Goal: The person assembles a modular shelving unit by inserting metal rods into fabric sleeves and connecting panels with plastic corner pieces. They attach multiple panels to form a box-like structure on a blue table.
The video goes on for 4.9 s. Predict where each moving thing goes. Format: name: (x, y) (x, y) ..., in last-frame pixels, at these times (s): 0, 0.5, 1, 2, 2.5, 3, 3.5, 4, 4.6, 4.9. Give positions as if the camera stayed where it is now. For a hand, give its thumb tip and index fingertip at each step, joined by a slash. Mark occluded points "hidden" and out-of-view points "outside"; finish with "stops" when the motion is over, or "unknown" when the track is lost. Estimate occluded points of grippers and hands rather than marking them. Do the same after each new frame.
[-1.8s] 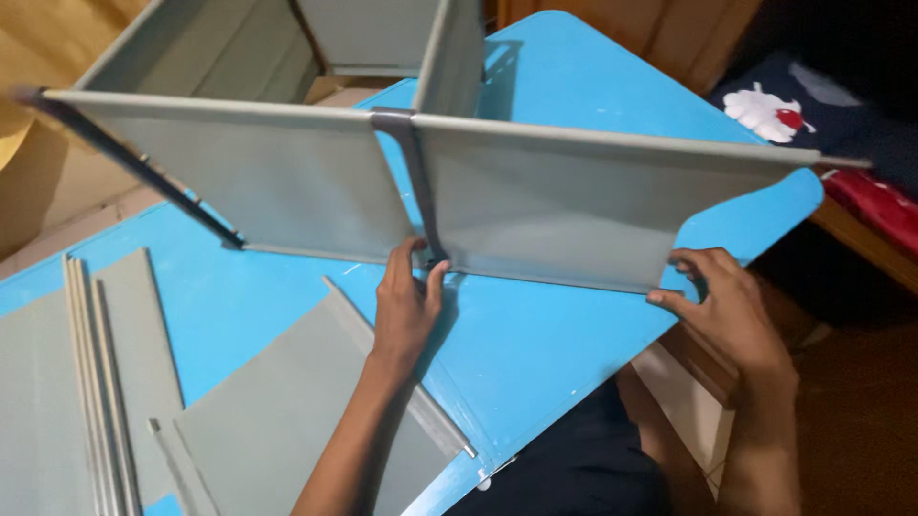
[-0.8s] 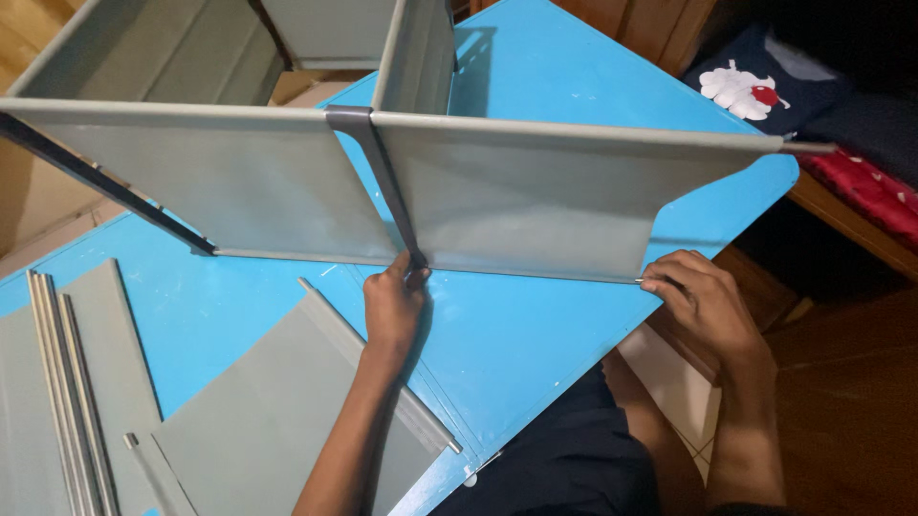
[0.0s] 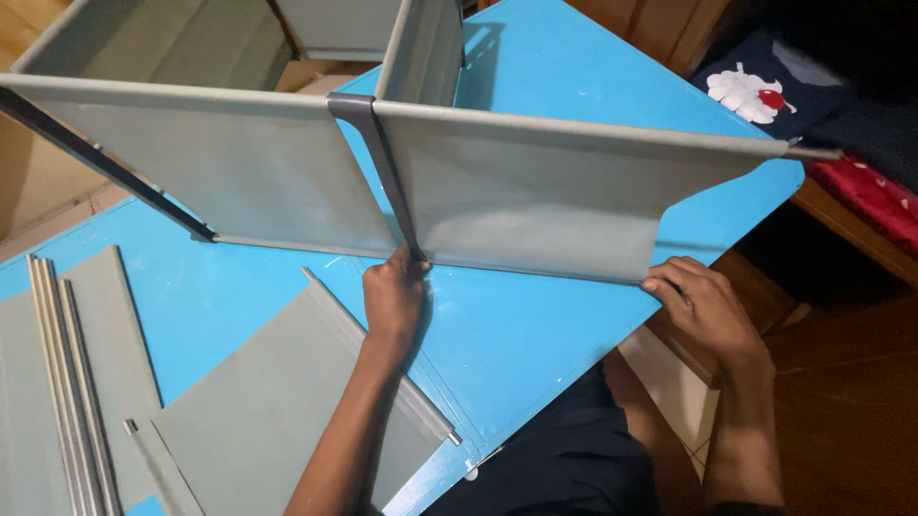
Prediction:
grey fabric shelving unit: (380, 140) (358, 120) (337, 98) (353, 117) (355, 118) (349, 126) (362, 130) stops
left hand: (415, 269)/(417, 244) (410, 262)/(404, 227) (411, 241)/(395, 220) (414, 244)/(407, 229) (402, 246)/(398, 233) (412, 244)/(406, 230) (420, 256)/(402, 219) (416, 261)/(410, 222) stops
right hand: (647, 282)/(647, 280) (661, 260)/(649, 254) (700, 243)/(695, 231) (666, 243)/(666, 248) (633, 242)/(642, 269) (616, 251)/(635, 243) (609, 263)/(624, 245) (613, 277)/(639, 259) stops

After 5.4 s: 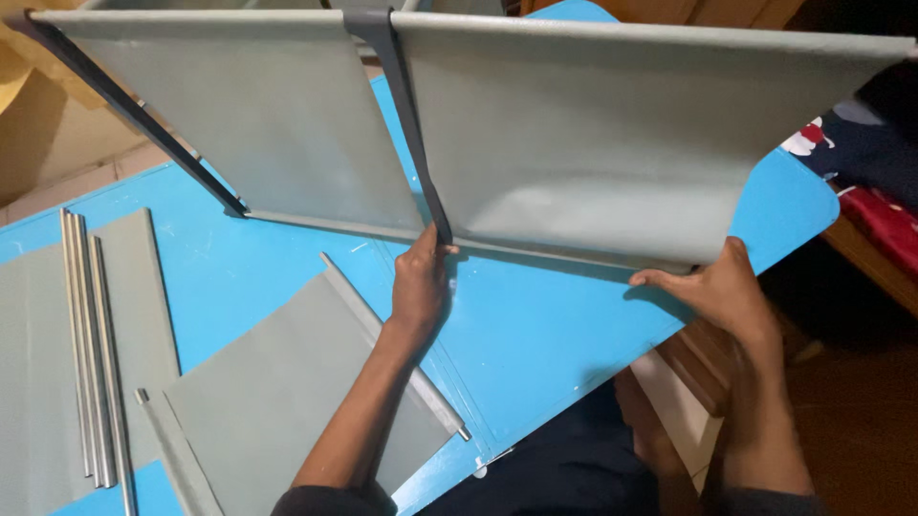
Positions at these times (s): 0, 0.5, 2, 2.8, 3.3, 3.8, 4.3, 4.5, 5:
grey fabric shelving unit: (412, 118) (418, 126) (423, 128) (420, 126) (419, 125) (426, 129) (424, 127) (423, 127) (432, 132)
left hand: (441, 253)/(447, 216) (449, 253)/(447, 223) (445, 260)/(448, 223) (445, 258)/(447, 221) (448, 261)/(448, 222) (455, 262)/(452, 228) (463, 256)/(452, 225) (464, 258)/(456, 225) (471, 257)/(457, 240)
right hand: (631, 284)/(664, 264) (642, 277)/(658, 259) (640, 267)/(668, 230) (643, 268)/(669, 239) (643, 276)/(672, 250) (653, 270)/(677, 243) (753, 249)/(697, 260) (704, 267)/(694, 265) (682, 266)/(677, 260)

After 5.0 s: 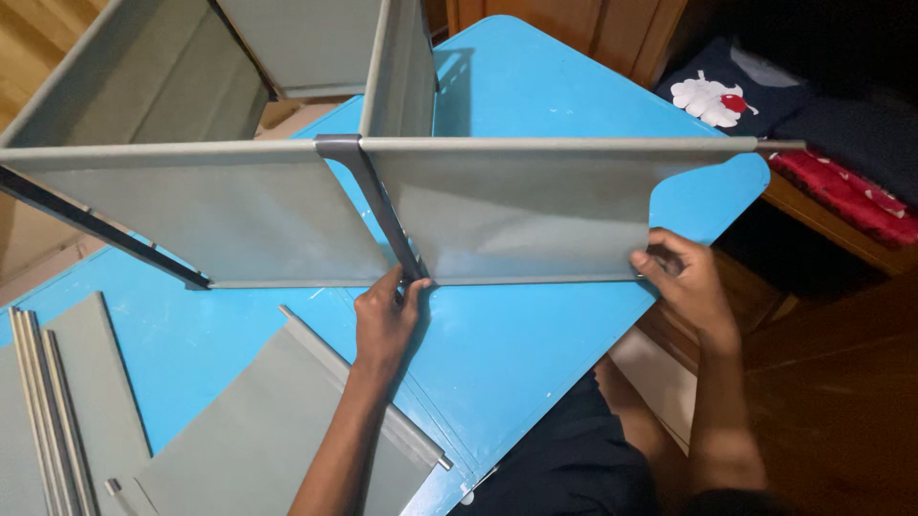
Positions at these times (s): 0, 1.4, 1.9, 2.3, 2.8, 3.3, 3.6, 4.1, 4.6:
grey fabric shelving unit: (366, 165) (383, 172) (394, 173) stops
left hand: (428, 280)/(412, 265) (332, 141)/(334, 126) (347, 147)/(339, 132) (350, 138)/(346, 124) (360, 145)/(345, 124) stops
right hand: (631, 256)/(626, 250) (472, 155)/(486, 126) (481, 152)/(495, 121) (477, 146)/(492, 126) (474, 157)/(484, 122) (505, 164)/(512, 123) (523, 165)/(531, 120) (533, 139)/(536, 112) (515, 164)/(523, 121)

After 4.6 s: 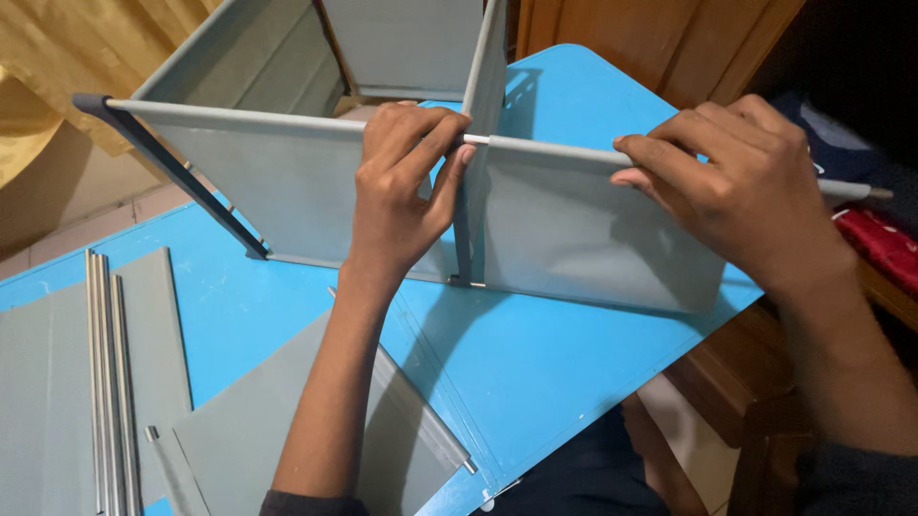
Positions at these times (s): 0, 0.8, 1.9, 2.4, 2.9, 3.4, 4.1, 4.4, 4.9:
grey fabric shelving unit: (462, 178) (428, 151) stops
grey fabric panel with two rods: (291, 420) (291, 420) outside (277, 510) (291, 495) (300, 486) (294, 493) (300, 475) (300, 475)
left hand: (472, 147)/(467, 124) (436, 186)/(433, 131) outside outside outside outside outside outside outside
right hand: (614, 186)/(629, 148) (501, 283)/(506, 249) (361, 435)/(351, 412) (365, 420)/(361, 406) (371, 411)/(372, 401) (374, 406)/(377, 397) (361, 435)/(360, 426) (308, 507)/(295, 496) outside

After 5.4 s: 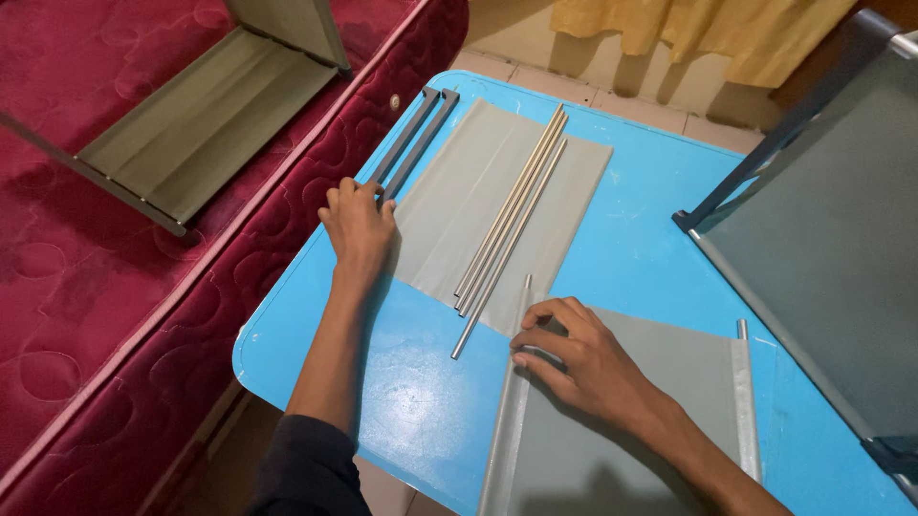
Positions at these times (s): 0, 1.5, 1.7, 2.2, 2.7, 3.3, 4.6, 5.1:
grey fabric shelving unit: (839, 258) (839, 258) (839, 258) (839, 258) (839, 258) (839, 258) outside outside
dark plastic connector bar: (417, 149) (579, 260) (592, 283) (619, 319) outside outside outside outside
left hand: (391, 207)/(378, 193) (474, 256)/(465, 238) (488, 271)/(477, 249) (501, 308)/(507, 267) (673, 426)/(702, 406) outside outside unknown
right hand: (520, 368)/(521, 356) (607, 315)/(609, 262) (652, 293)/(608, 280) (718, 349)/(667, 315) outside outside unknown

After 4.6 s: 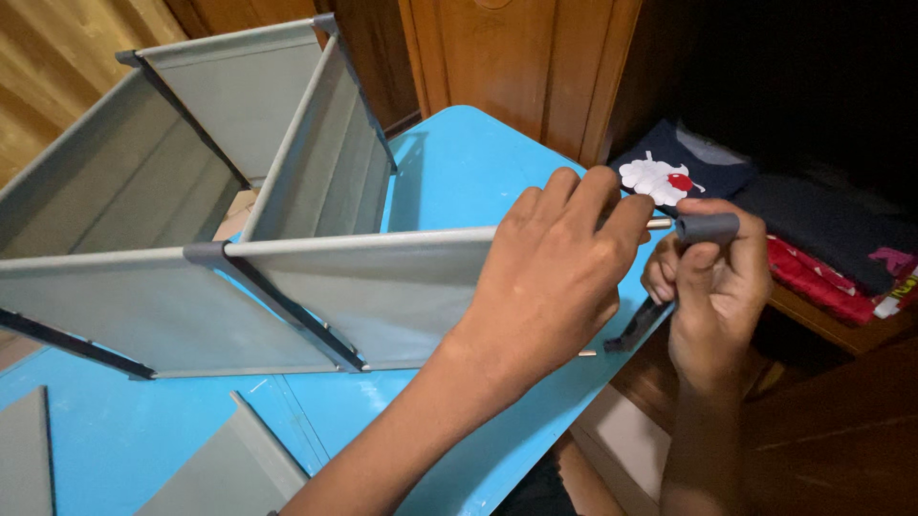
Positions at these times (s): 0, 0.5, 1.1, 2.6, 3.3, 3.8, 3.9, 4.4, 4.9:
grey fabric shelving unit: (265, 251) (256, 250) (249, 250) (246, 262) (264, 266) (258, 269) (259, 268) stops
dark plastic connector bar: (657, 294) (650, 280) (643, 279) (618, 303) (625, 293) (627, 296) (628, 297) (636, 299) (642, 296)
left hand: (593, 260)/(624, 222) (606, 258)/(627, 214) (625, 268)/(627, 246) (579, 271)/(598, 232) (575, 384)/(598, 357) (565, 386)/(566, 355) (558, 388)/(568, 357) (560, 370)/(563, 350) (552, 373)/(560, 349)
right hand: (701, 247)/(686, 218) (684, 242)/(673, 216) (664, 251)/(659, 232) (646, 265)/(637, 249) (600, 308)/(602, 280) (583, 349)/(585, 331) (585, 351)/(585, 333) (591, 355)/(590, 335) (594, 359)/(591, 337)

